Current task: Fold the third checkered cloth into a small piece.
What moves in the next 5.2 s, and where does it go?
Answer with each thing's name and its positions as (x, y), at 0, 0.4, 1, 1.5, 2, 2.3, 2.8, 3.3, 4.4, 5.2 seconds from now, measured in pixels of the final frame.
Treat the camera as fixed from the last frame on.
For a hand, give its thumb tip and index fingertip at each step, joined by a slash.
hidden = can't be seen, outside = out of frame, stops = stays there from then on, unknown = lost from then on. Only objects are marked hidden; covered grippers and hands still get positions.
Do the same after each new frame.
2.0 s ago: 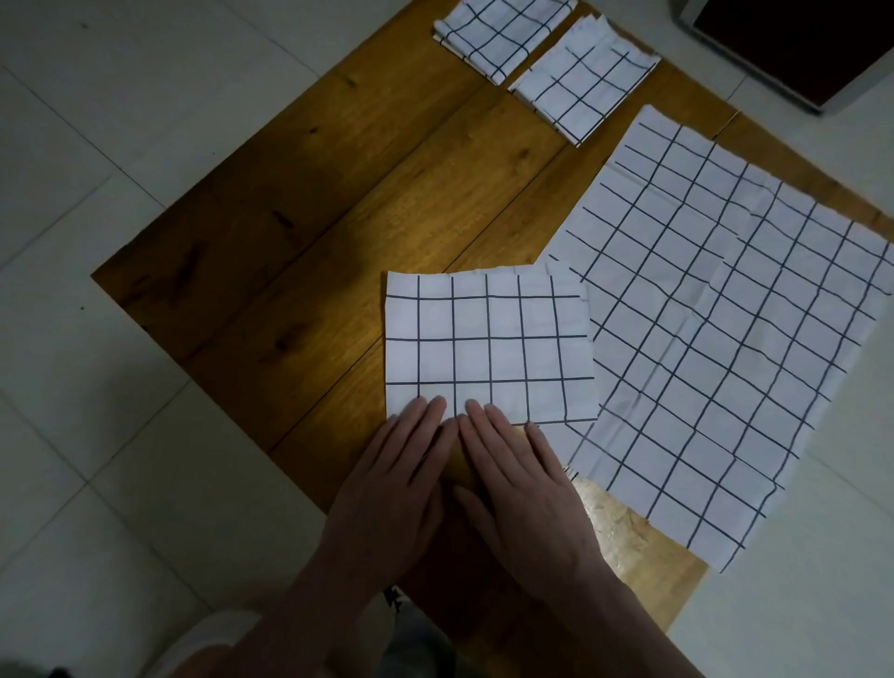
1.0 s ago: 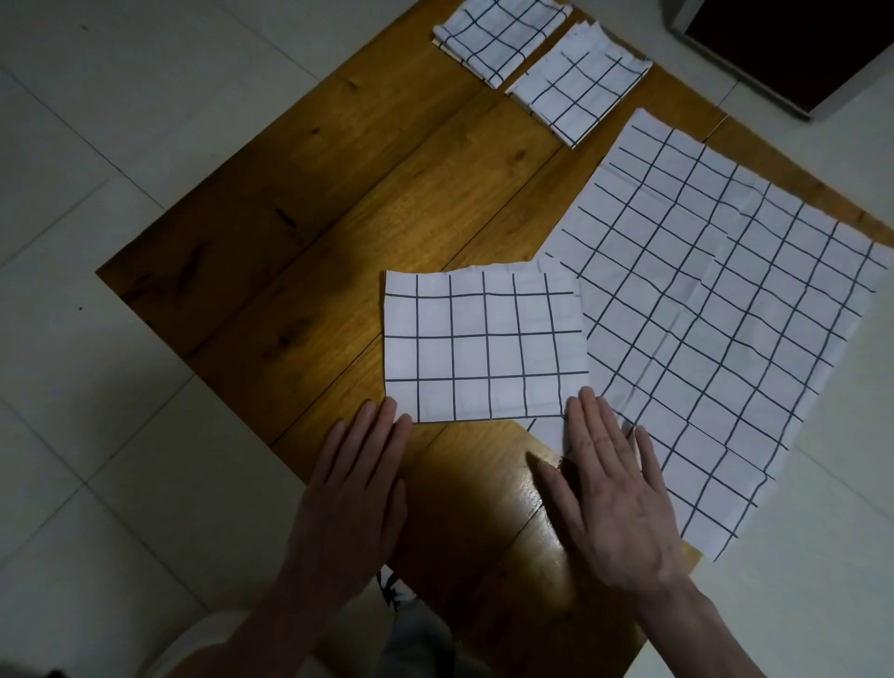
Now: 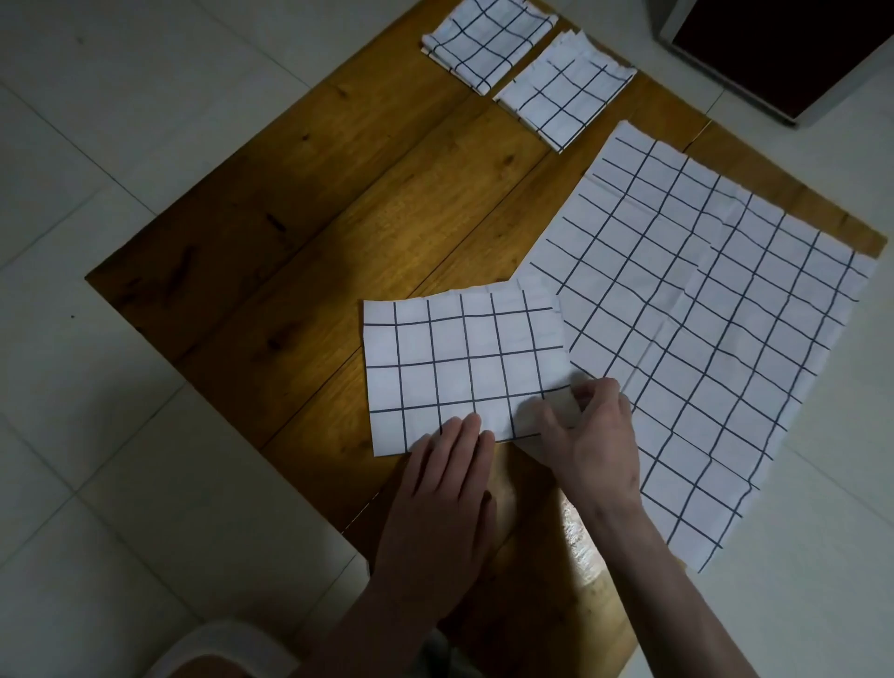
white checkered cloth: (469, 368) (476, 376) (502, 388) (463, 377) (456, 382) (455, 383) (456, 390) (463, 357) (492, 362) (495, 364)
left hand: (486, 493)/(481, 432) (502, 498)/(490, 445) (489, 468)/(474, 413) (437, 456)/(429, 404) (423, 448)/(425, 407) (418, 450)/(417, 403) (432, 451)/(423, 411) (456, 481)/(452, 434) (444, 451)/(435, 398) (451, 456)/(436, 398)
right hand: (538, 402)/(575, 392) (549, 407)/(570, 382) (563, 426)/(562, 406) (473, 445)/(467, 400) (447, 458)/(437, 416) (427, 470)/(427, 408) (503, 420)/(480, 382) (492, 429)/(484, 386) (465, 463)/(472, 406) (533, 426)/(534, 400)

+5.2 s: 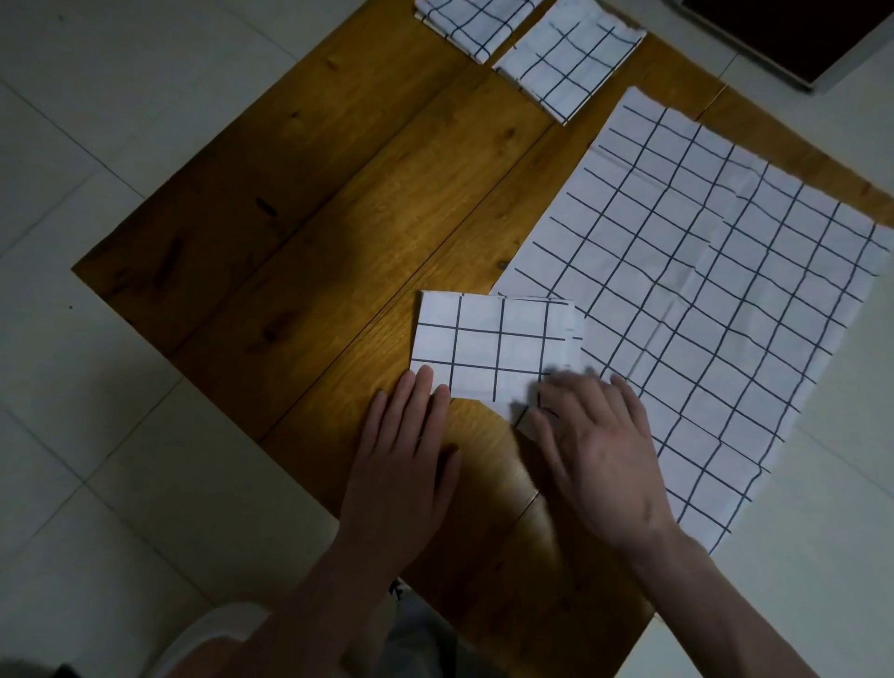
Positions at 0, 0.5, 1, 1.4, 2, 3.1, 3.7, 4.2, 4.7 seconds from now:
white checkered cloth: (497, 351) (499, 369) (491, 414) (475, 433) (488, 440) hidden hidden hidden hidden
white checkered cloth: (689, 313) (689, 313) (686, 380) (818, 254) stops
left hand: (454, 445)/(437, 387) (448, 424)/(438, 392) (440, 448)/(428, 413) (420, 443)/(390, 407) (380, 415)/(405, 402) unknown
right hand: (538, 414)/(538, 386) (504, 353)/(524, 307) (503, 394)/(519, 369) (485, 417)/(492, 411) (569, 421)/(579, 439) unknown

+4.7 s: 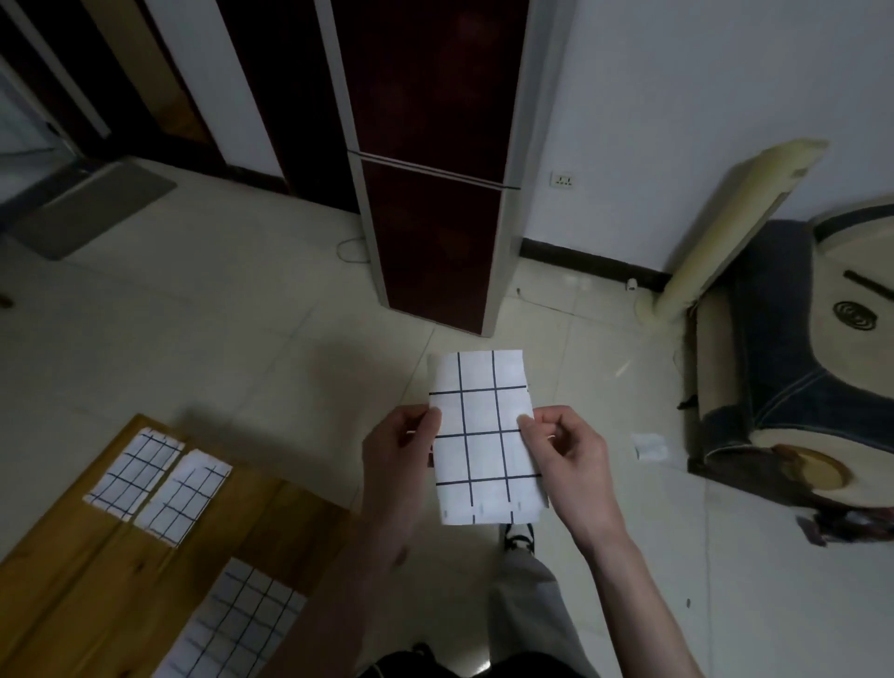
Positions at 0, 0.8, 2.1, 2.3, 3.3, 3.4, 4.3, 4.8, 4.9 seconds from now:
white checkered cloth: (485, 436) (457, 273) (172, 330) (129, 372) (159, 477) (177, 488) (231, 522) stops
left hand: (434, 412)/(441, 415) (420, 268)/(426, 266) (138, 359)/(147, 359) (108, 411)/(107, 407) (165, 501)/(146, 508) (186, 511)/(170, 516) (247, 540)/(236, 545) (241, 537)/(233, 544) (239, 536)/(234, 546)
right hand: (525, 418)/(525, 426) (480, 244)/(485, 246) (160, 293)/(159, 291) (104, 336)/(102, 335) (134, 460)/(123, 463) (149, 471)/(139, 475) (211, 512)/(207, 517) (211, 509)/(202, 519) (207, 507)/(198, 517)

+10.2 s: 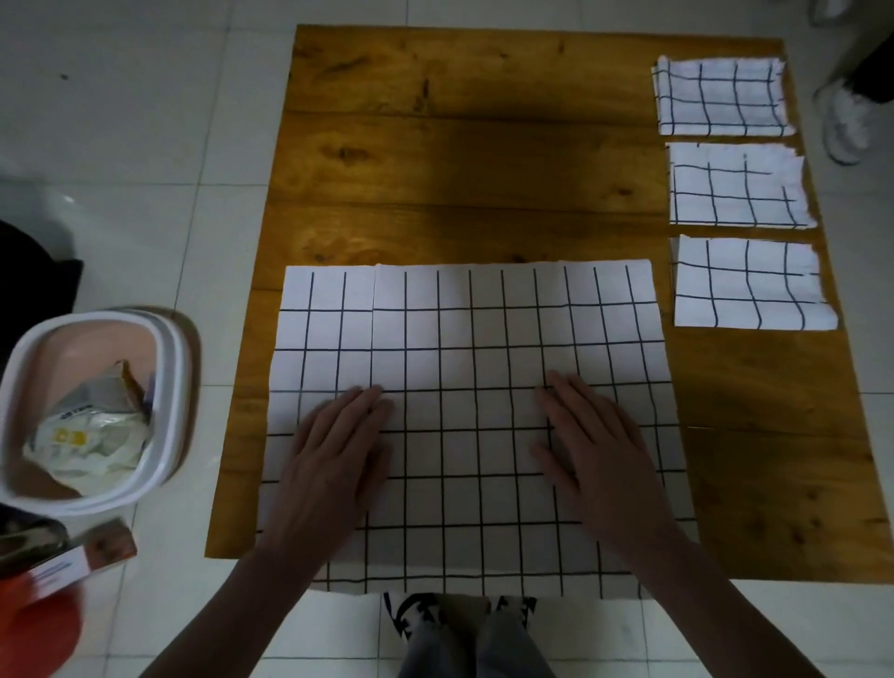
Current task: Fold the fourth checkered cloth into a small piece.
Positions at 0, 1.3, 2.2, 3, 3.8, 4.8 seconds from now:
white checkered cloth: (474, 419) (465, 311) (462, 372) (470, 213) (473, 370) (476, 368)
left hand: (387, 446)/(384, 402) (240, 265)/(255, 255) (254, 451)/(258, 426) (188, 273)/(199, 266) (293, 470)/(291, 439) (418, 502)/(403, 437)
right hand: (539, 441)/(545, 390) (613, 256)/(620, 250) (676, 443)/(651, 422) (763, 246)/(752, 208) (653, 452)/(655, 423) (470, 519)/(483, 441)

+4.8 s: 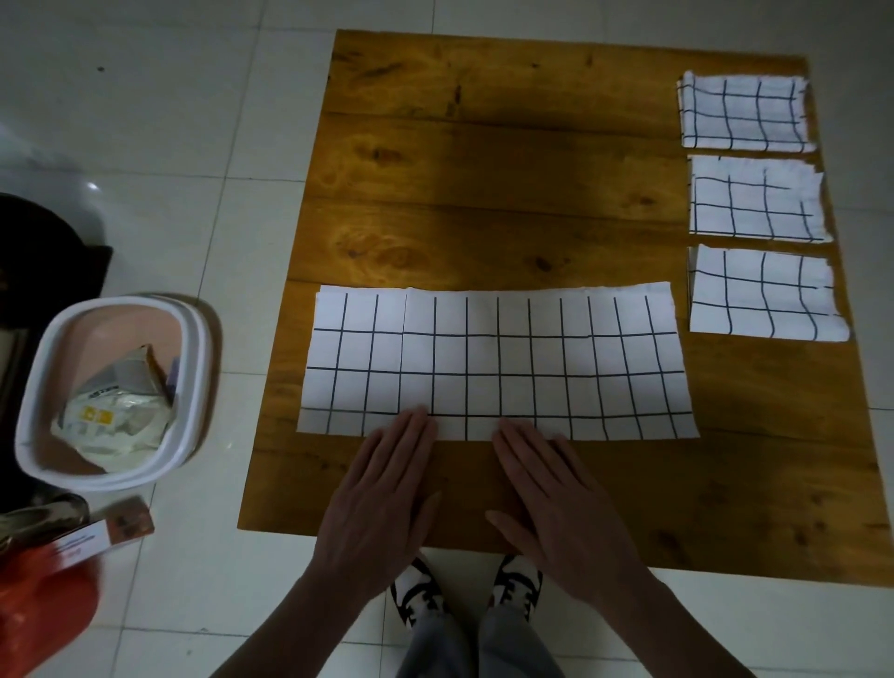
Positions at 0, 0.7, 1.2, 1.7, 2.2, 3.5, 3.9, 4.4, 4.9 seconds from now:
white checkered cloth: (497, 363) (496, 364) (495, 364) (494, 364) (496, 363) (435, 369) stops
left hand: (439, 487)/(426, 426) (375, 488)/(354, 429) (371, 487)/(352, 430) (452, 478)/(435, 418) (501, 482)/(490, 422) (363, 470)/(334, 416) (365, 478)/(342, 421) (391, 487)/(383, 433) (403, 488)/(385, 428)
right hand: (488, 505)/(502, 433) (617, 483)/(650, 425) (634, 464)/(676, 421) (650, 422)/(708, 398) (675, 408)/(693, 402) (375, 433)/(379, 416) (353, 454)/(363, 429) (456, 483)/(470, 422) (434, 505)/(455, 433)

